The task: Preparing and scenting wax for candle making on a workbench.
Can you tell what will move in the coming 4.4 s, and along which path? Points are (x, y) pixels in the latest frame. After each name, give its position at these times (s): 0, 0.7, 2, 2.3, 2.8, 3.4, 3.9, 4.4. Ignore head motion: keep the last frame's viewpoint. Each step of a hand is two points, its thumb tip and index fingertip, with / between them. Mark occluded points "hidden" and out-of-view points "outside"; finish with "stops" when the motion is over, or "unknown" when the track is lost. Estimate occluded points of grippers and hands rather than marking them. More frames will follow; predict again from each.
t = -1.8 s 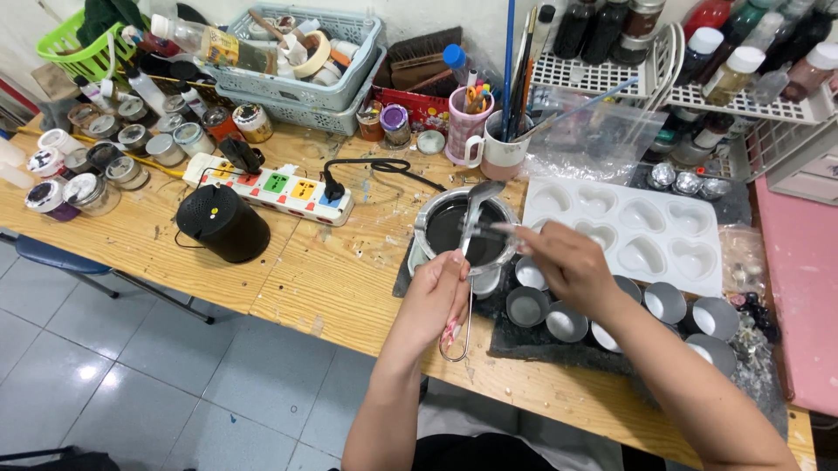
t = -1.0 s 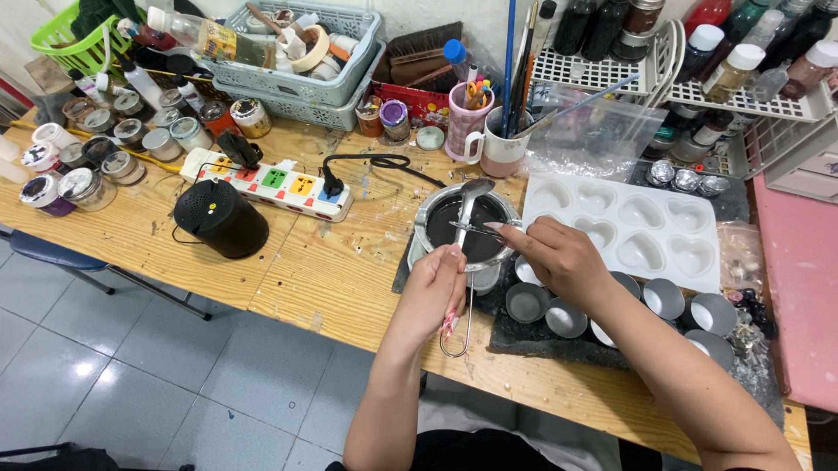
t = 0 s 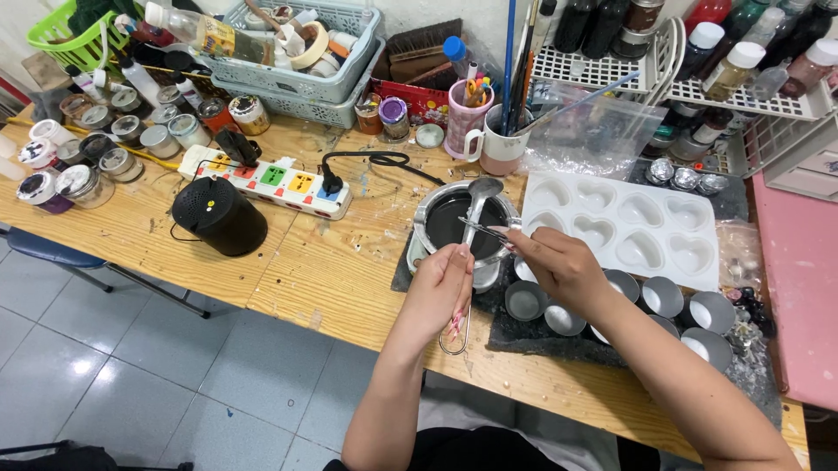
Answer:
metal spoon: (474, 213) (475, 214) (443, 199) (485, 217) (447, 209) (459, 201) (468, 206) (459, 205)
metal tweezers: (488, 230) (493, 217) (520, 220) (514, 221) (533, 211) (552, 212) (500, 245) (489, 232)
left hand: (464, 246)/(472, 272) (464, 249)/(472, 274) (431, 239)/(436, 254) (463, 250)/(453, 268) (424, 240)/(421, 251) (434, 238)/(438, 271) (450, 244)/(456, 274) (445, 242)/(453, 271)
right hand: (519, 253)/(502, 230) (525, 242)/(508, 218) (536, 232)/(534, 216) (520, 232)/(519, 216) (545, 223)/(547, 212) (561, 220)/(559, 207) (518, 261)/(512, 244) (508, 250)/(502, 232)

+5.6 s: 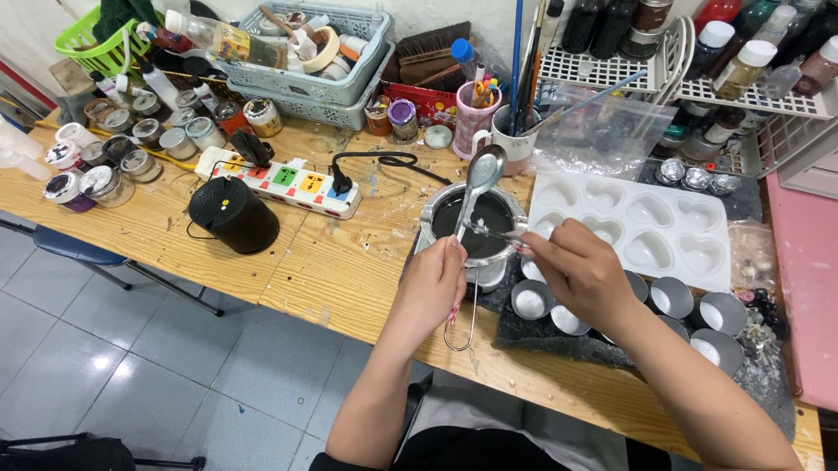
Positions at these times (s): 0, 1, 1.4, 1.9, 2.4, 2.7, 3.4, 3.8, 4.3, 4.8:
metal spoon: (470, 200) (471, 205) (471, 203) (483, 206) (488, 208) (483, 207) (468, 201) (469, 201) (445, 192) (450, 202)
metal tweezers: (500, 235) (512, 216) (497, 234) (500, 237) (507, 240) (510, 242) (497, 230) (507, 217) (528, 222) (517, 211)
left hand: (456, 239)/(465, 267) (456, 240)/(465, 271) (451, 242)/(457, 274) (458, 247)/(465, 277) (463, 247)/(470, 277) (459, 245)/(467, 277) (453, 241)/(465, 269) (457, 241)/(469, 271) (433, 236)/(439, 268) (434, 241)/(435, 268)
right hand: (529, 252)/(522, 232) (533, 232)/(527, 215) (530, 248)/(521, 231) (535, 252)/(527, 235) (542, 256)/(533, 238) (543, 256)/(534, 237) (522, 246)/(515, 231) (528, 235)/(521, 219) (539, 228)/(535, 214) (515, 224)/(528, 214)

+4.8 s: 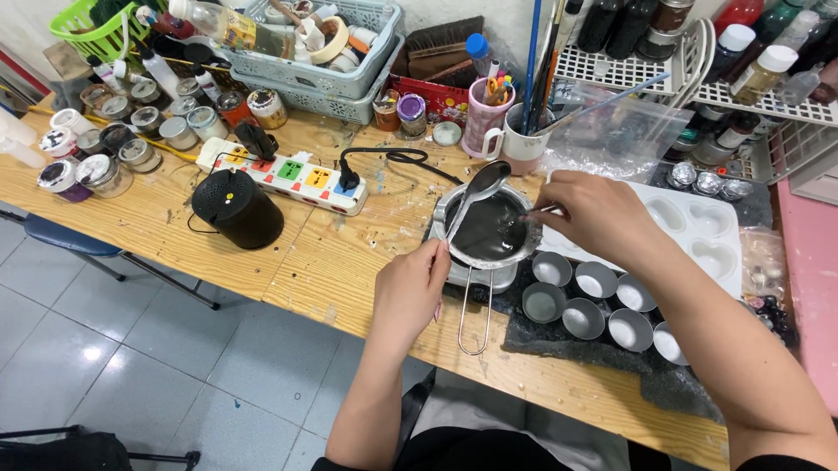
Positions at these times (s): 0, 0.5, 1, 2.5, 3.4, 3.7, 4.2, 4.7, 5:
metal spoon: (465, 204) (464, 209) (461, 211) (463, 212) (473, 217) (476, 218) (486, 229) (474, 223) (475, 222)
left hand: (447, 243)/(447, 271) (444, 245)/(444, 274) (441, 245)/(438, 275) (440, 238)/(430, 250) (458, 247)/(449, 276) (458, 252)/(458, 272) (466, 267)/(471, 280) (464, 265)/(461, 284) (474, 268)/(467, 284)
right hand: (530, 228)/(543, 217) (525, 225)/(535, 214) (532, 215)/(533, 207) (552, 218)/(545, 214) (554, 221)/(549, 210) (551, 218)/(550, 211) (551, 208)/(559, 215) (560, 195)/(571, 211) (557, 196)/(570, 214)

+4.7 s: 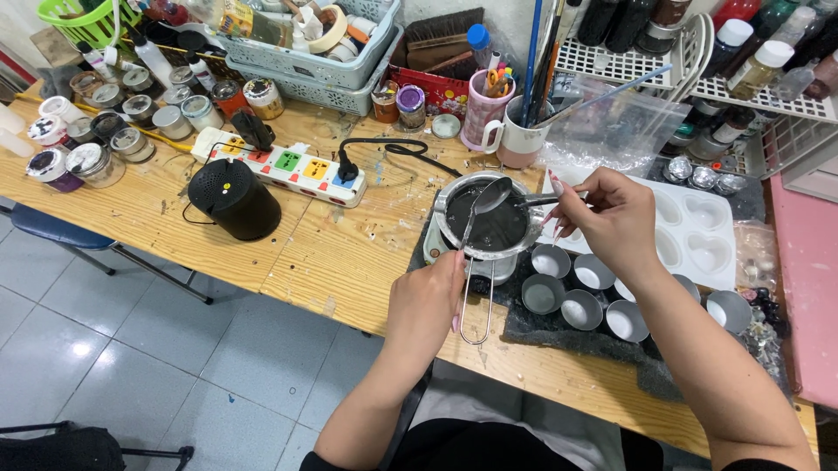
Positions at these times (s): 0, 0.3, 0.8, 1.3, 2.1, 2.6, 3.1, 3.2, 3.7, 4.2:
metal spoon: (474, 215) (475, 214) (489, 226) (490, 230) (464, 215) (466, 213) (471, 212) (471, 212) (479, 208) (454, 196)
metal tweezers: (543, 199) (540, 200) (532, 190) (532, 196) (528, 201) (520, 204) (518, 205) (517, 204) (521, 206) (528, 202)
left hand: (464, 257)/(460, 276) (473, 259)/(467, 275) (472, 268)/(467, 289) (450, 257)/(469, 279) (449, 253)/(463, 272) (458, 254)/(472, 272) (461, 253)/(477, 271) (462, 252)/(477, 269) (457, 249)/(479, 267) (454, 254)/(469, 263)
right hand: (560, 187)/(570, 203) (556, 188)/(568, 206) (556, 187)/(568, 201) (554, 202)/(561, 206) (555, 208)/(558, 217) (555, 209)/(556, 220) (553, 214)/(552, 224) (550, 216)/(552, 226) (548, 220)/(552, 227) (561, 210)/(559, 222)

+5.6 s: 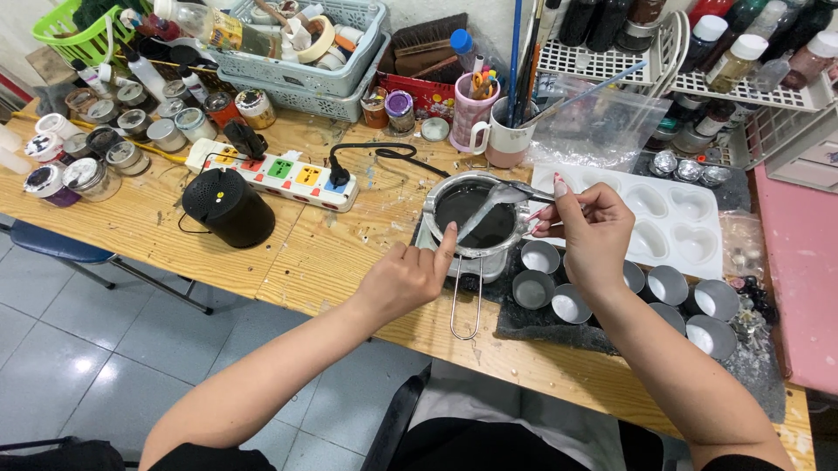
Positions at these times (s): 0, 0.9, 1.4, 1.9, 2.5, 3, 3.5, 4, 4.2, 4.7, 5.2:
metal spoon: (483, 209) (488, 209) (483, 204) (440, 186) (448, 215) (446, 212) (449, 214) (447, 217) (448, 218) (446, 222) (442, 228)
metal tweezers: (537, 194) (546, 189) (558, 188) (557, 197) (523, 212) (514, 213) (515, 219) (518, 216) (511, 219) (510, 218) (514, 223)
left hand: (426, 255)/(450, 225) (432, 261)/(454, 228) (427, 255)/(449, 222) (411, 250)/(418, 212) (424, 244)/(422, 260) (422, 214)/(417, 242) (429, 214)/(418, 238) (429, 217)/(418, 242) (433, 217)/(419, 237) (432, 217)/(423, 241) (437, 269)/(424, 284)
right hand: (563, 186)/(569, 206) (575, 179)/(580, 200) (586, 173)/(592, 197) (599, 196)/(602, 209) (550, 205)/(540, 197) (530, 212)/(520, 204) (536, 216)/(529, 211) (557, 204)/(547, 200) (538, 215)/(530, 207) (535, 213)/(538, 212) (537, 215)/(539, 213)

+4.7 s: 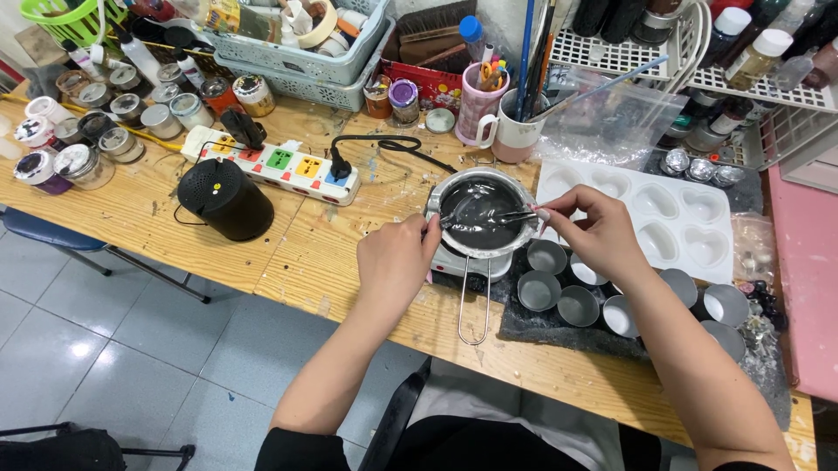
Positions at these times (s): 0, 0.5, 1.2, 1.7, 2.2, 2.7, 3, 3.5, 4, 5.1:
metal tweezers: (519, 216) (522, 222) (526, 219) (523, 224) (523, 231) (541, 224) (543, 226) (596, 246) outside (816, 315)
steel melting pot with wire handle: (482, 215) (482, 215) (486, 214) (487, 214) (486, 214) (485, 214) (484, 213) (492, 210) (500, 207) (478, 199)
left hand: (438, 216)/(428, 240) (442, 269)/(428, 282) (495, 303)/(497, 311) (499, 306)/(501, 313) (501, 305)/(502, 313) (499, 303)/(501, 311) (494, 299)/(498, 309) (493, 298)/(496, 306) (485, 296)/(493, 304) (496, 304)/(508, 305)
right hand: (545, 212)/(548, 211) (547, 214)/(548, 212) (555, 221)/(552, 220) (554, 227)/(552, 224) (559, 246)/(549, 234) (576, 222)/(567, 215) (593, 233)/(587, 230) (650, 271)/(646, 263) outside (430, 239)/(432, 229)

